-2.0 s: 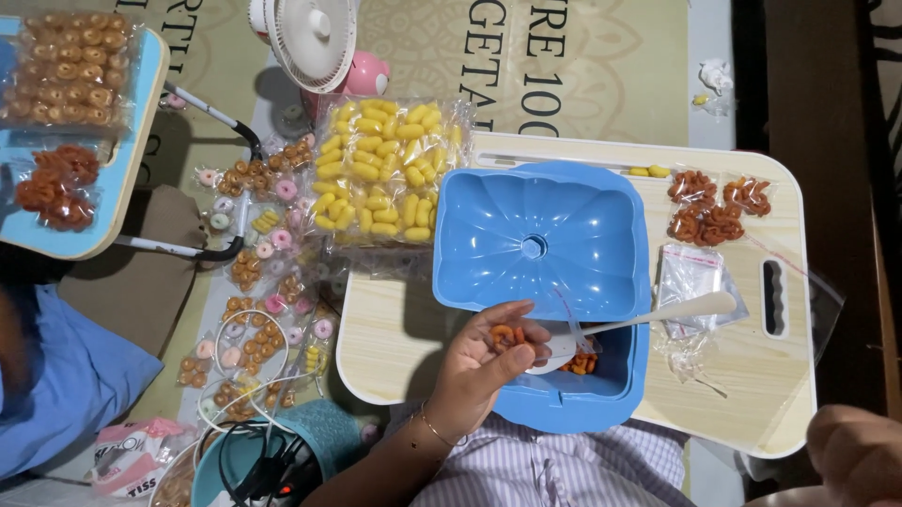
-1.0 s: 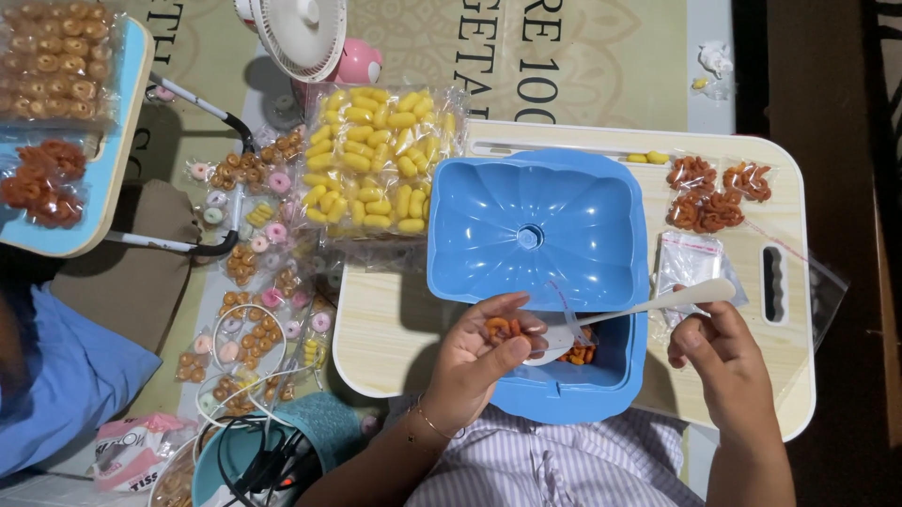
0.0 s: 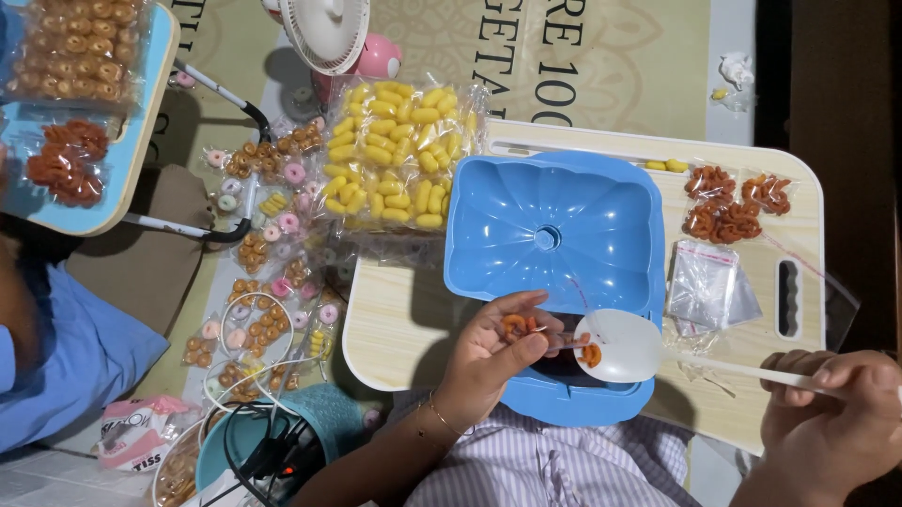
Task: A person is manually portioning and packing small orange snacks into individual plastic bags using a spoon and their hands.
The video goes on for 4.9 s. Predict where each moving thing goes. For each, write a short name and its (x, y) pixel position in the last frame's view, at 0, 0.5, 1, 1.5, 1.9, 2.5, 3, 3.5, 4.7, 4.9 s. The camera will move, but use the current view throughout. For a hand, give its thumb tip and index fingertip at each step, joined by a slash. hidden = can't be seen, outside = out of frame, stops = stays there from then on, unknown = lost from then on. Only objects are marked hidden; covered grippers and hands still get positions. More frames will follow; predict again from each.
white plastic spoon: (719, 366) (730, 366) (730, 366) (728, 366) (736, 359) (767, 372) (774, 346) (719, 355) (661, 371) (645, 360)
right hand: (886, 362)/(831, 390) (891, 374)/(845, 392) (888, 374)/(845, 392) (891, 373)/(840, 392) outside/(861, 390) outside/(890, 411) outside outside/(846, 443) (691, 443)/(691, 415) (677, 398)/(677, 393)

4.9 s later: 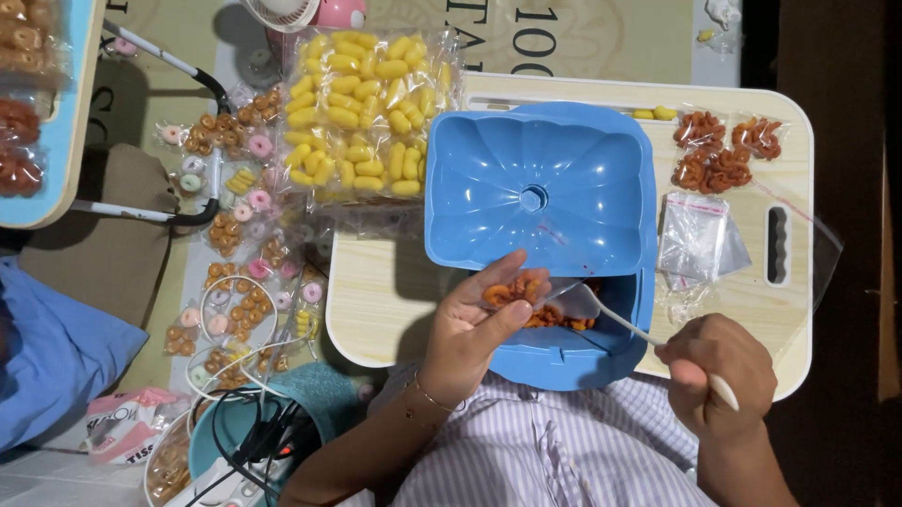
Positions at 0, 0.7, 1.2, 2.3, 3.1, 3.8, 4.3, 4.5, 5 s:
white plastic spoon: (631, 328) (646, 316) (646, 334) (645, 320) (642, 309) (648, 319) (644, 310) (650, 317) (684, 332)
right hand: (665, 361)/(664, 355) (744, 310)/(721, 318) (721, 374)/(700, 370) (719, 319)/(695, 329) (746, 299)/(720, 311) (737, 307)/(706, 320) (744, 293)/(716, 308) (747, 298)/(726, 315) (818, 320)/(776, 346)

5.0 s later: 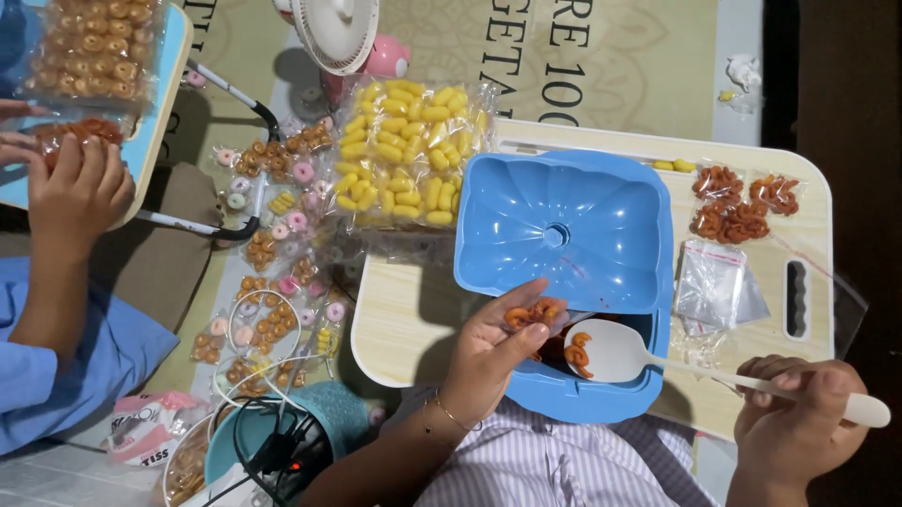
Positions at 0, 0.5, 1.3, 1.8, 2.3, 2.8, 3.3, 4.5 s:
white plastic spoon: (702, 372) (728, 379) (773, 349) (771, 359) (811, 384) (740, 369) (731, 350) (755, 358)
small clear bag of orange snacks: (538, 310) (539, 311) (577, 320) (572, 318) (574, 319) (574, 329) stops
left hand: (540, 336)/(543, 285) (541, 333)/(542, 283) (579, 345)/(580, 287) (581, 350)/(574, 283) (578, 345)/(572, 289) (586, 350)/(586, 300) (593, 355)/(590, 302) (590, 365)/(595, 305)
right hand: (835, 368)/(795, 391) (895, 383)/(838, 412) outside outside outside (889, 460)/(891, 442) outside/(879, 393) outside/(888, 404)

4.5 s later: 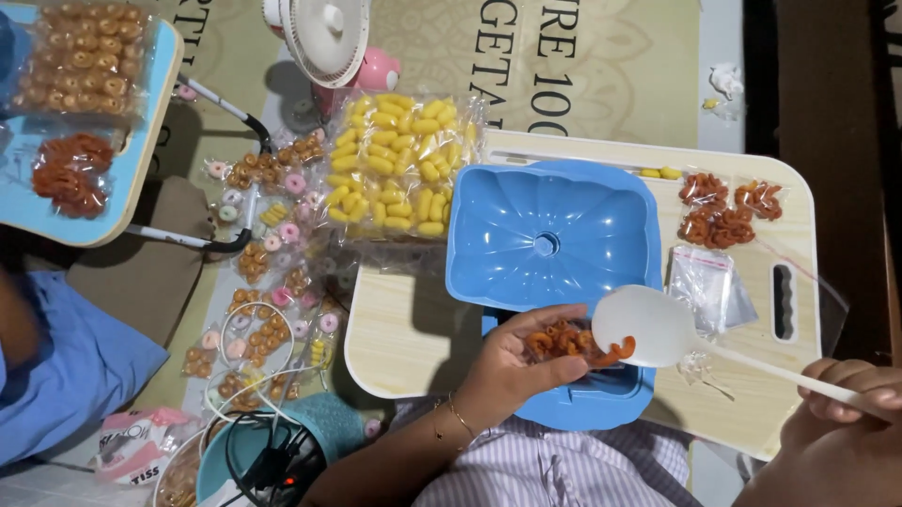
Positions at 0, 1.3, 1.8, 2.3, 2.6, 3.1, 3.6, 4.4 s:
white plastic spoon: (741, 361) hidden hidden (757, 366) (758, 345) (745, 316) (750, 301) (761, 299)
small clear bag of orange snacks: (562, 341) (547, 325) (543, 320) (572, 340) (573, 341) (561, 334) (561, 330) (571, 331)
left hand: (578, 372)/(582, 312) (557, 345)/(555, 292) (558, 340)/(551, 286) (589, 375)/(591, 305) (587, 372)/(587, 303) (581, 357)/(574, 299) (582, 357)/(576, 295) (545, 324)/(574, 285)

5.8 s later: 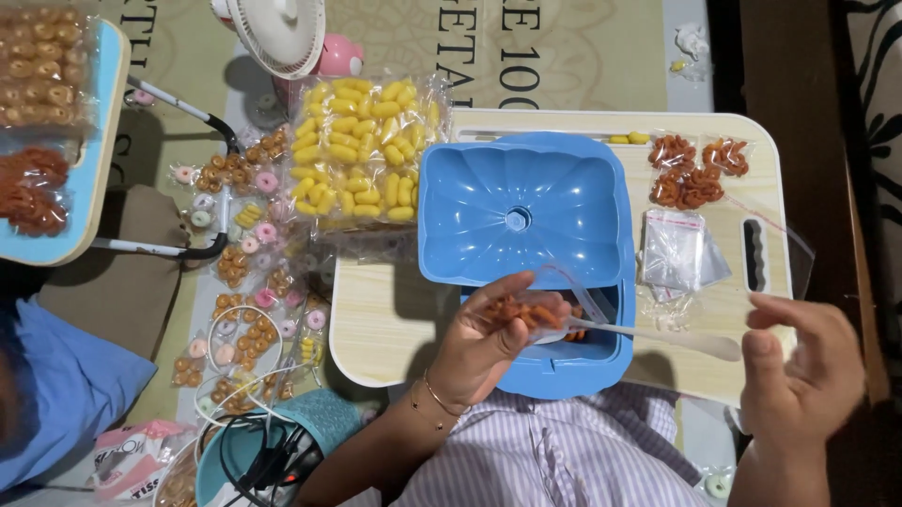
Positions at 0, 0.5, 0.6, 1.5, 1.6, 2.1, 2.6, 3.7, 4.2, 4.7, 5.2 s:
white plastic spoon: (629, 331) (629, 331) (629, 331) (623, 327) (627, 323) (613, 269) (613, 269) (613, 269) (613, 269) (616, 336) (614, 352)
small clear bag of orange snacks: (533, 308) (578, 306) (573, 304) (485, 309) (488, 297) (484, 298) (484, 297) (472, 302) (475, 304) (468, 297) (387, 238)
left hand: (524, 332)/(527, 275) (570, 336)/(577, 278) (560, 335)/(561, 262) (495, 335)/(480, 295) (495, 319)/(486, 280) (486, 310)/(475, 278) (488, 316)/(479, 282) (480, 321)/(470, 288) (485, 326)/(475, 293) (474, 316)/(465, 283) (396, 246)/(377, 218)
right hand: (753, 326)/(760, 310) (620, 316)/(618, 303) (624, 315)/(622, 306) (701, 353)/(718, 292) (675, 335)/(674, 298) (549, 331)/(543, 325) (509, 332)/(533, 328) (659, 479)/(665, 482) (690, 255)/(688, 224) (714, 374)/(736, 377) (599, 266)/(608, 240)

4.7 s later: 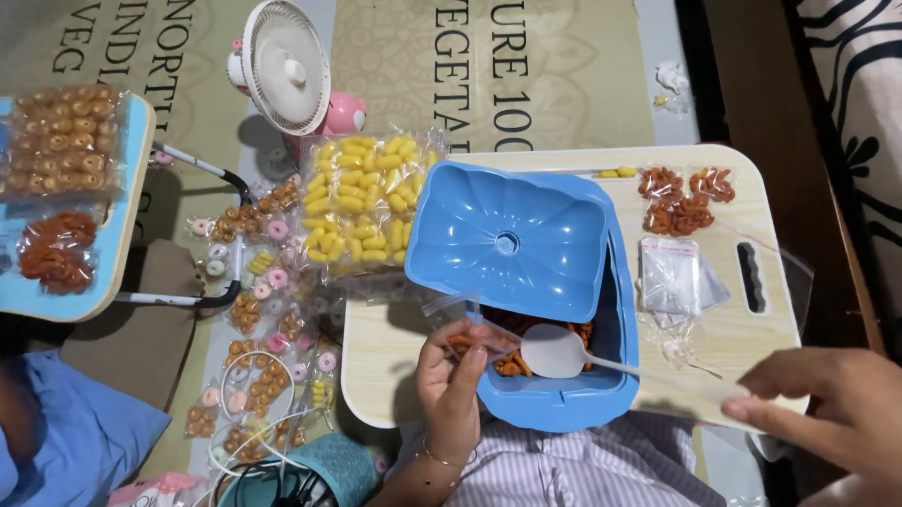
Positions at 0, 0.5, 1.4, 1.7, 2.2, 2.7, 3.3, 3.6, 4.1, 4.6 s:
white plastic spoon: (623, 369) (620, 385) (620, 385) (620, 385) (620, 385) (622, 373) (628, 384) (634, 365) (687, 362) (633, 361)
small clear bag of orange snacks: (474, 335) (393, 283) (467, 291) (482, 299) (488, 356) (525, 355) (538, 357) (541, 355) (516, 341) (521, 338)
blue plastic container lid: (506, 244) (514, 249) (556, 246) stops
left hand: (480, 354)/(470, 322) (402, 290)/(384, 264) (475, 309)/(463, 275) (489, 316)/(480, 283) (493, 374)/(480, 339) (524, 379)/(520, 345) (536, 377)/(534, 343) (538, 375)/(535, 341) (522, 366)/(511, 316) (532, 362)/(518, 318)
right hand: (726, 404)/(750, 407) (600, 300)/(606, 275) (671, 286)/(680, 261) (679, 278)/(692, 246) (783, 336)/(757, 309) (787, 416)/(688, 374) (686, 399)/(669, 400) (725, 355)/(696, 368) (817, 346)/(786, 370) (699, 360)/(678, 369)

